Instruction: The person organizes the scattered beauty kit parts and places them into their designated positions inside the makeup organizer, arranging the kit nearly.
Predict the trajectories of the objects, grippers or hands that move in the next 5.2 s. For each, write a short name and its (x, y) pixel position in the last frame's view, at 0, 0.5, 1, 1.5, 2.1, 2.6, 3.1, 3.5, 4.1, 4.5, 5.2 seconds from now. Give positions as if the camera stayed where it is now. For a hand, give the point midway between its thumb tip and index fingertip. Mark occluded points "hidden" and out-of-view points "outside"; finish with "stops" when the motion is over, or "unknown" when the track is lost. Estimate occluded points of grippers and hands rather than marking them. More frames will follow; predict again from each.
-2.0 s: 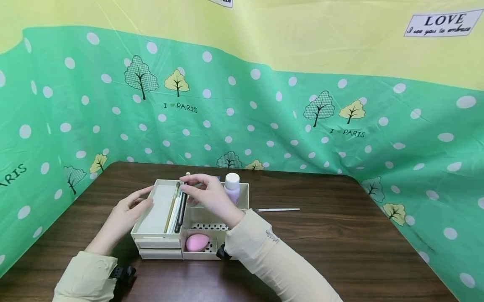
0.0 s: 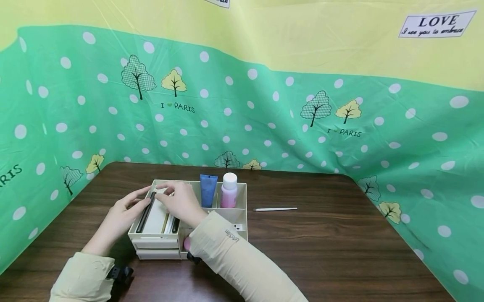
right hand: (161, 192) (165, 190) (175, 189) (195, 192) (224, 191) (248, 185) (264, 182) (272, 182) (281, 186) (283, 192) (282, 209)

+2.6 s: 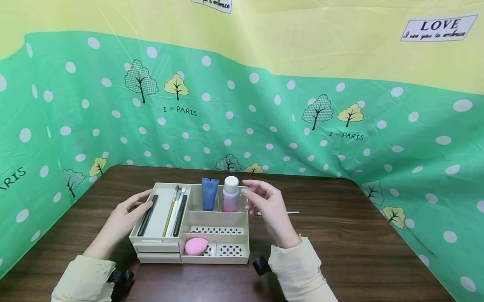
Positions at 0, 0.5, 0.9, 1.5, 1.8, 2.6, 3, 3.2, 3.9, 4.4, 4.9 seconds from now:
thin white makeup brush: (290, 213) (290, 213) (290, 213) (290, 213) (290, 213) (275, 212) (275, 213) (275, 213) (278, 218) (279, 225) (278, 226)
right hand: (250, 188) (265, 185) (273, 186) (282, 189) (284, 195) (283, 212) (283, 214) (284, 215) (284, 219) (285, 226) (284, 228)

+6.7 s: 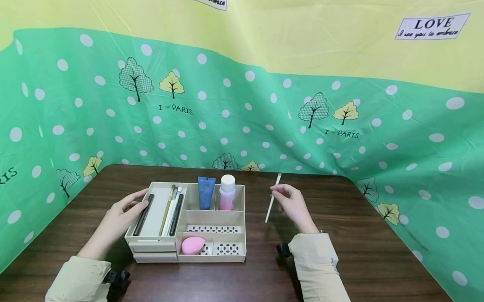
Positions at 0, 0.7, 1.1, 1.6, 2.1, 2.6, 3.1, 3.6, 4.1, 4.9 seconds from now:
thin white makeup brush: (273, 197) (266, 196) (262, 196) (254, 198) (244, 202) (225, 211) (211, 211) (194, 208) (177, 204) (159, 203)
right hand: (279, 191) (274, 187) (269, 187) (260, 190) (249, 195) (232, 203) (217, 203) (200, 199) (182, 194) (164, 196)

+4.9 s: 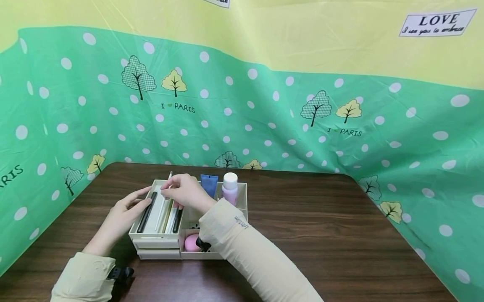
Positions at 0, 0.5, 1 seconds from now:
thin white makeup brush: (162, 200) (154, 208) (154, 208)

